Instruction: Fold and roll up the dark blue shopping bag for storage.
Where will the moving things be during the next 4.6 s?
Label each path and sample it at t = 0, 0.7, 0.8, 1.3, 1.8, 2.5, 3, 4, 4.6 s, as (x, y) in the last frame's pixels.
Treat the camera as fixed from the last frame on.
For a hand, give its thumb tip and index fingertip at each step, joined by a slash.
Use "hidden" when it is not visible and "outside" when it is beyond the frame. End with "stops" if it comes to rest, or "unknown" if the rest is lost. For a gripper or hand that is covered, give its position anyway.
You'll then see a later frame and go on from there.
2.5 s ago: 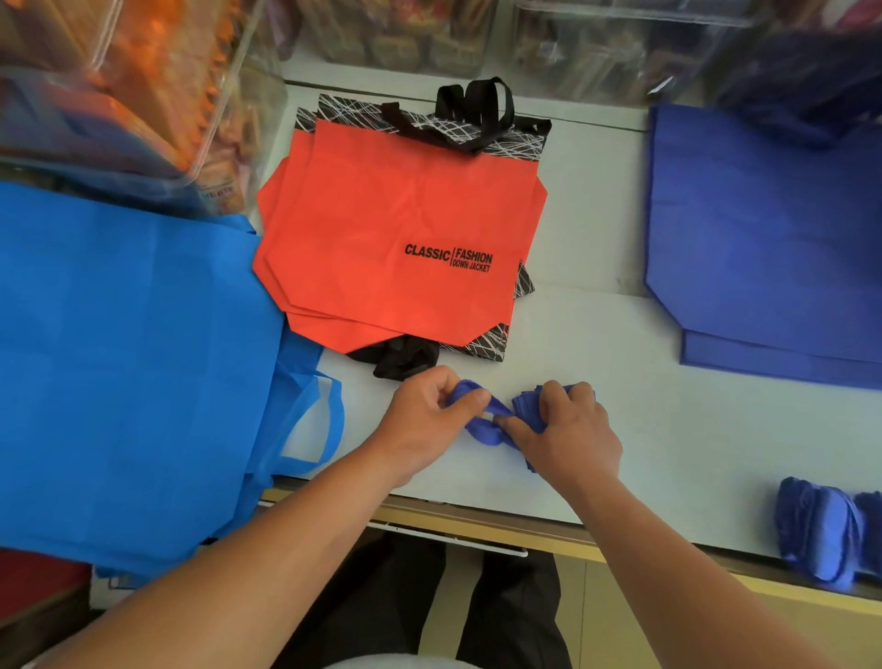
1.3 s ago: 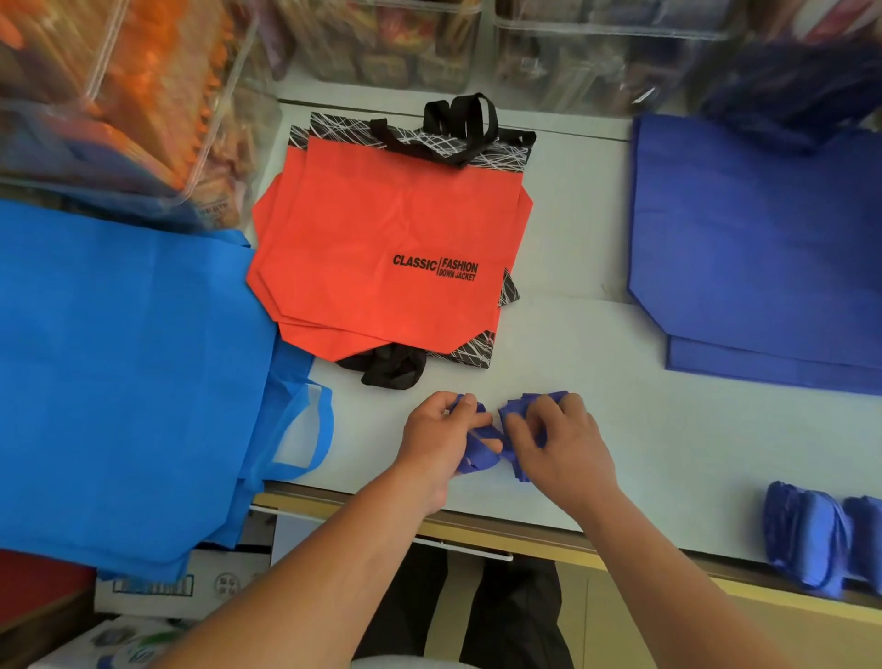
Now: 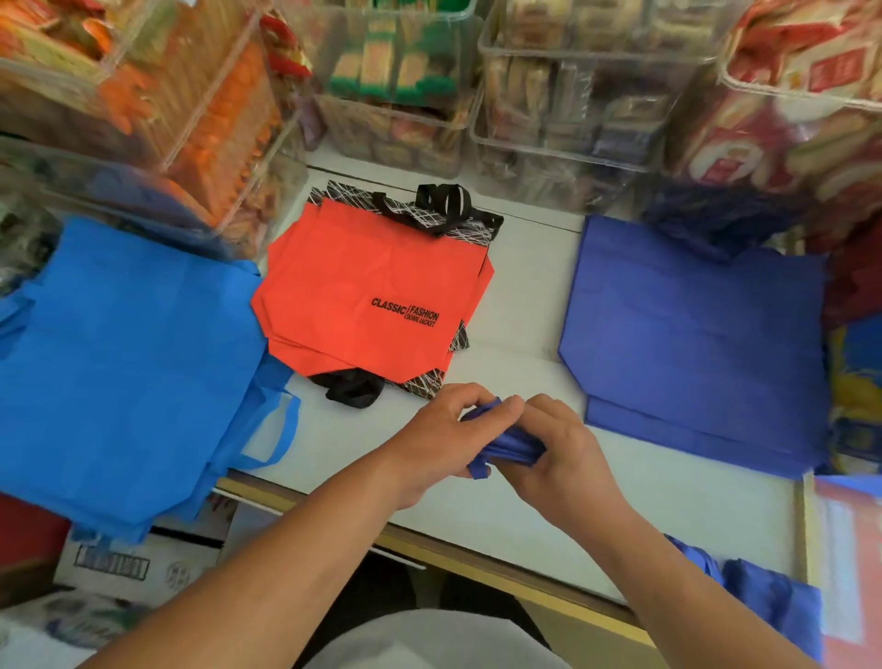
dark blue shopping bag: (504, 439) (573, 479) (572, 477) (578, 468) (611, 484) (592, 553) (594, 520) (588, 528) (515, 449)
left hand: (514, 395)/(507, 412) (551, 421)/(537, 409) (541, 417)/(517, 408) (553, 420)/(537, 424) (562, 423)/(557, 424) (545, 451)/(557, 443) (536, 435)/(536, 423) (536, 440)/(544, 414) (509, 423)/(511, 392)
right hand: (498, 456)/(487, 422) (532, 475)/(550, 455) (534, 471)/(551, 453) (551, 456)/(566, 439) (566, 449)/(584, 427) (552, 467)/(556, 472) (543, 480)/(552, 447) (567, 418)/(568, 423) (550, 391)/(546, 410)

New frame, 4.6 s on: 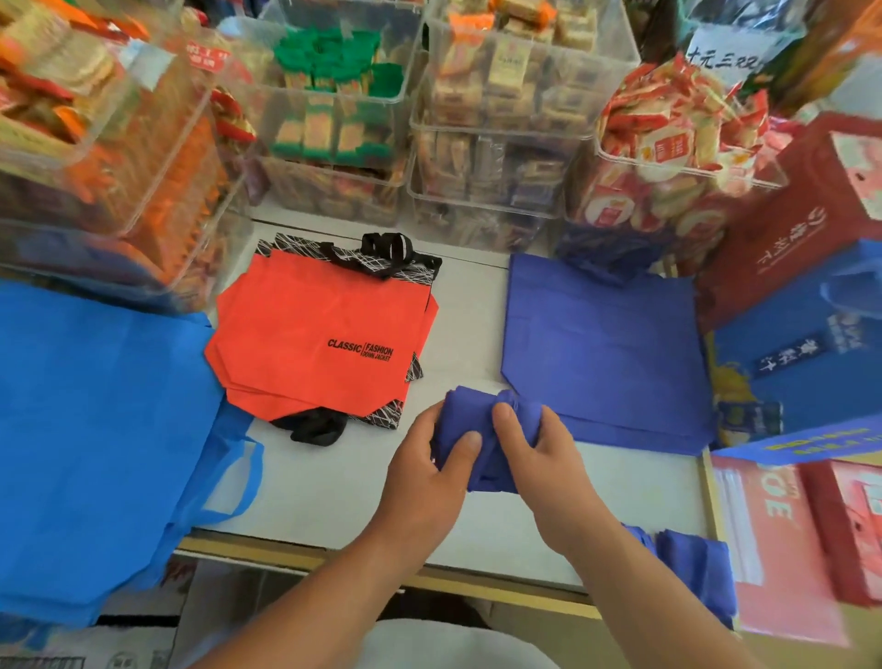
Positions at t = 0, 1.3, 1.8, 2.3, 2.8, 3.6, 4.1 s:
dark blue shopping bag: (485, 439) (702, 486) (721, 493) (678, 487) (680, 506) stops
dark blue shopping bag: (604, 345) (604, 345) (604, 345) (604, 345) (604, 345) (571, 349) (449, 402)
left hand: (472, 433)/(470, 407) (744, 498)/(691, 452) (757, 487)/(726, 453) (680, 475)/(664, 453) (626, 446)/(612, 435) (498, 349)/(501, 351) (350, 476)/(349, 456)
right hand: (501, 402)/(500, 419) (738, 497)/(724, 492) (771, 476)/(762, 457) (733, 486)/(720, 471) (697, 466)/(688, 460) (584, 443)/(585, 399) (467, 473)/(466, 482)

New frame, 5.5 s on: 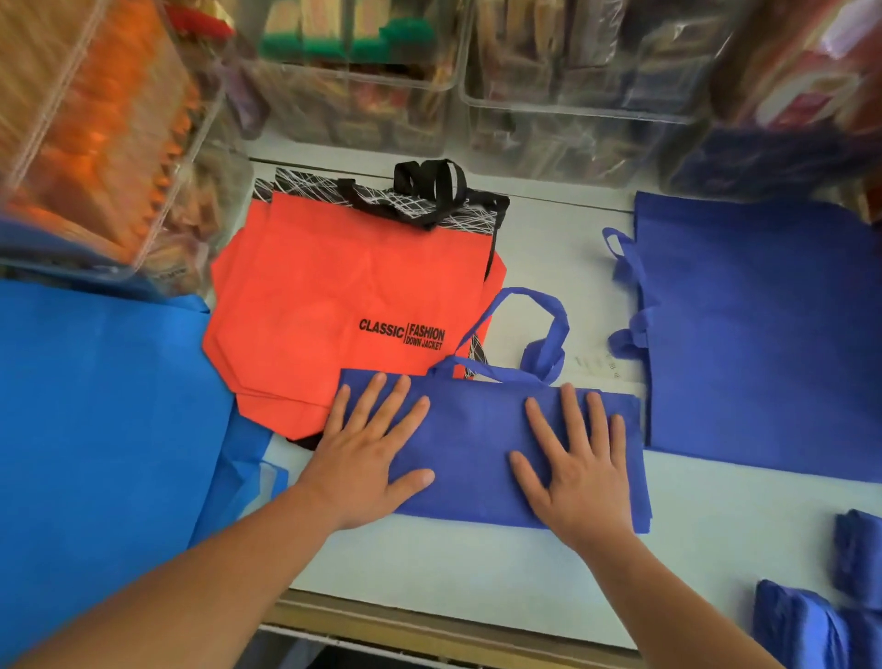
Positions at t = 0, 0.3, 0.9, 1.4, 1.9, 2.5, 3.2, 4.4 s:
dark blue shopping bag: (489, 450) (482, 452) (481, 446) (480, 452) (474, 461) (488, 472) (481, 498) (478, 495)
left hand: (427, 470)/(419, 398) (426, 480)/(424, 407) (395, 511)/(405, 452) (385, 519)/(390, 481) (391, 453)/(373, 432) (431, 475)/(412, 452) (418, 491)/(417, 447) (580, 524)/(562, 438)
right hand: (519, 457)/(536, 405) (519, 458)/(537, 403) (482, 505)/(495, 456) (516, 489)/(519, 499) (563, 435)/(583, 448) (557, 478)/(569, 434) (562, 464)/(580, 464) (625, 483)/(634, 455)

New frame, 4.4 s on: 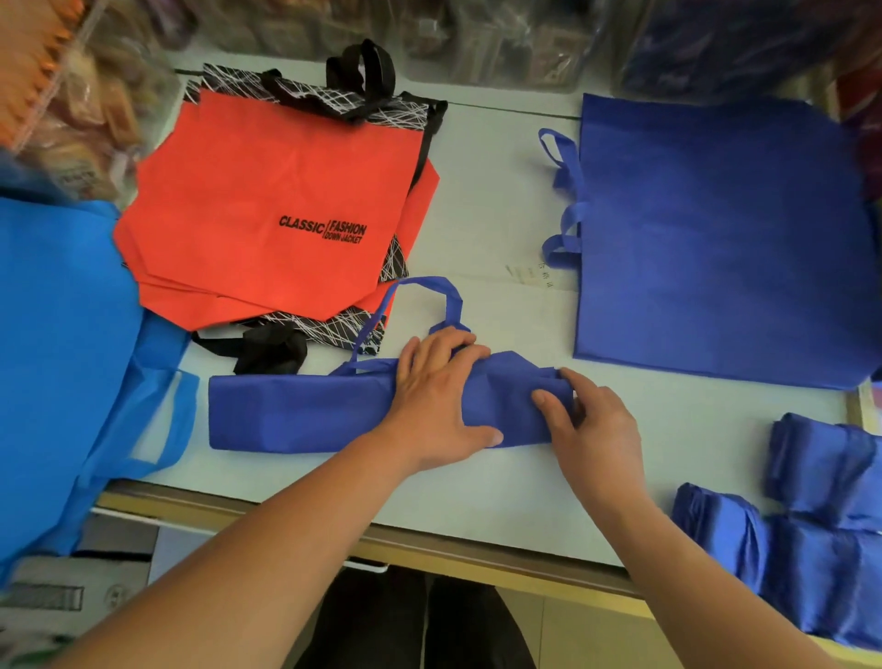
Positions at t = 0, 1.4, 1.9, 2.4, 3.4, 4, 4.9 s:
dark blue shopping bag: (400, 408) (401, 411) (387, 417) (392, 396) (443, 377) (451, 379) (453, 401)
left hand: (500, 433)/(486, 349) (323, 417)/(333, 369) (295, 441)/(285, 391) (313, 438)/(279, 439) (420, 404)/(403, 386) (433, 396)/(418, 327) (435, 474)/(449, 427)
right hand: (547, 390)/(564, 367) (406, 397)/(407, 350) (402, 399)/(396, 353) (382, 428)/(403, 395) (453, 385)/(486, 315) (459, 301)/(460, 291) (471, 331)/(470, 323)

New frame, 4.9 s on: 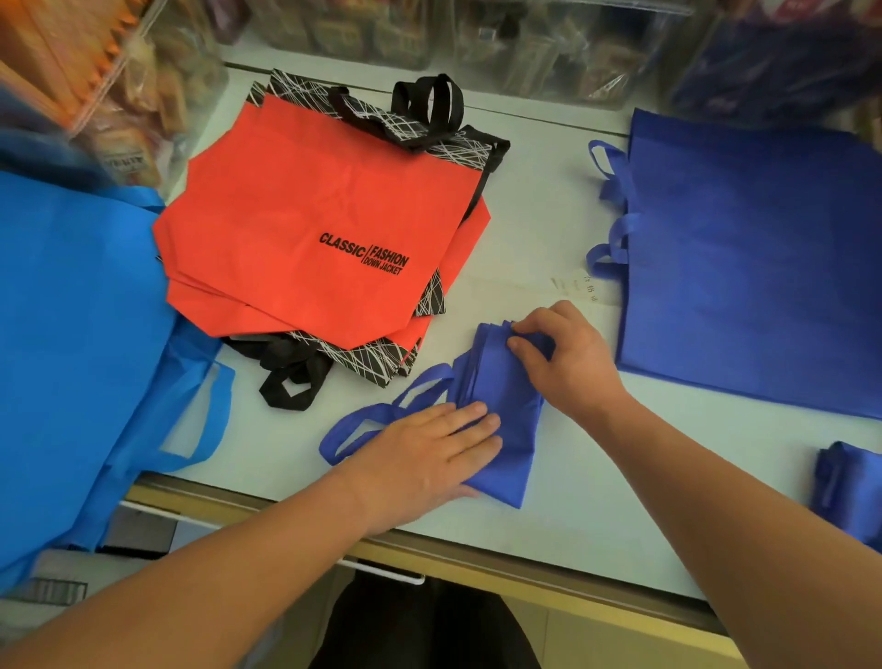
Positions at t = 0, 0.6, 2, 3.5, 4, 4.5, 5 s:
dark blue shopping bag: (496, 411) (503, 392) (873, 611) (806, 275) (675, 373) (558, 469) (537, 455)
left hand: (476, 484)/(490, 437) (499, 351)/(472, 363) (854, 476)/(811, 462) (296, 274)/(343, 240) (543, 435)/(558, 382) (465, 456)/(456, 469) (459, 375)/(453, 394)
right hand: (517, 340)/(516, 333) (527, 345)/(511, 366) outside (877, 129)/outside (719, 257)/(773, 335) (589, 423)/(593, 448) (554, 444)/(556, 419)

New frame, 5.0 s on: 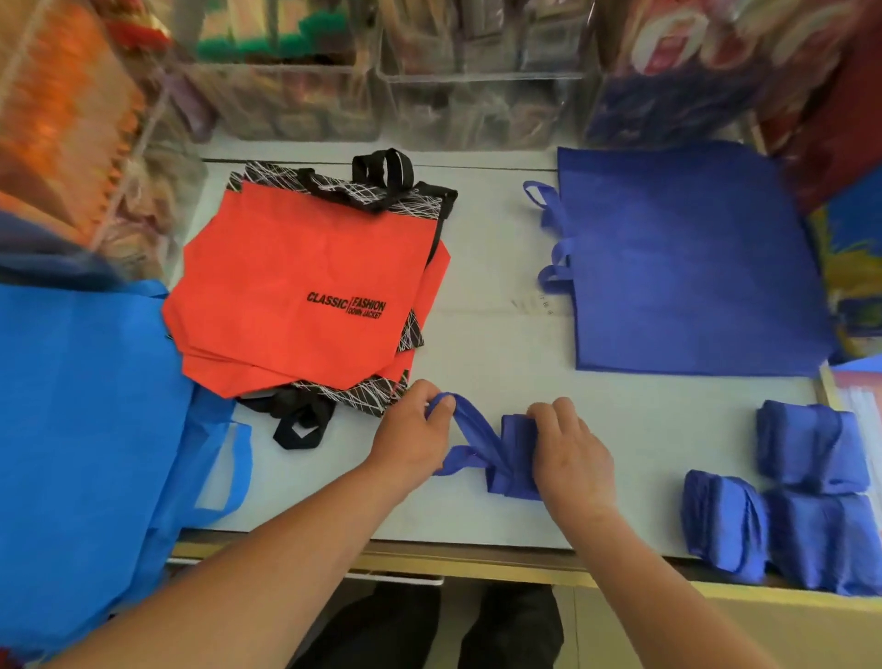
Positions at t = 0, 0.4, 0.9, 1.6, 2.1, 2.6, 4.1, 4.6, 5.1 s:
dark blue shopping bag: (521, 455) (513, 453) (508, 451) (508, 451) (507, 451) (539, 459) (705, 439) (718, 447) (754, 450)
left hand: (444, 397)/(442, 415) (447, 405)/(445, 426) (428, 410)/(427, 425) (438, 397)/(432, 413) (470, 420)/(490, 417) (515, 428)/(508, 404) (695, 399)/(698, 361) (710, 360)/(661, 394) (588, 403)/(581, 401)
right hand: (536, 443)/(534, 421) (479, 438)/(527, 428) (477, 440)/(523, 426) (486, 437)/(522, 429) (494, 435)/(516, 433) (527, 439)/(570, 429) (701, 373)/(680, 353) (724, 389)/(728, 375) (743, 387)/(742, 377)

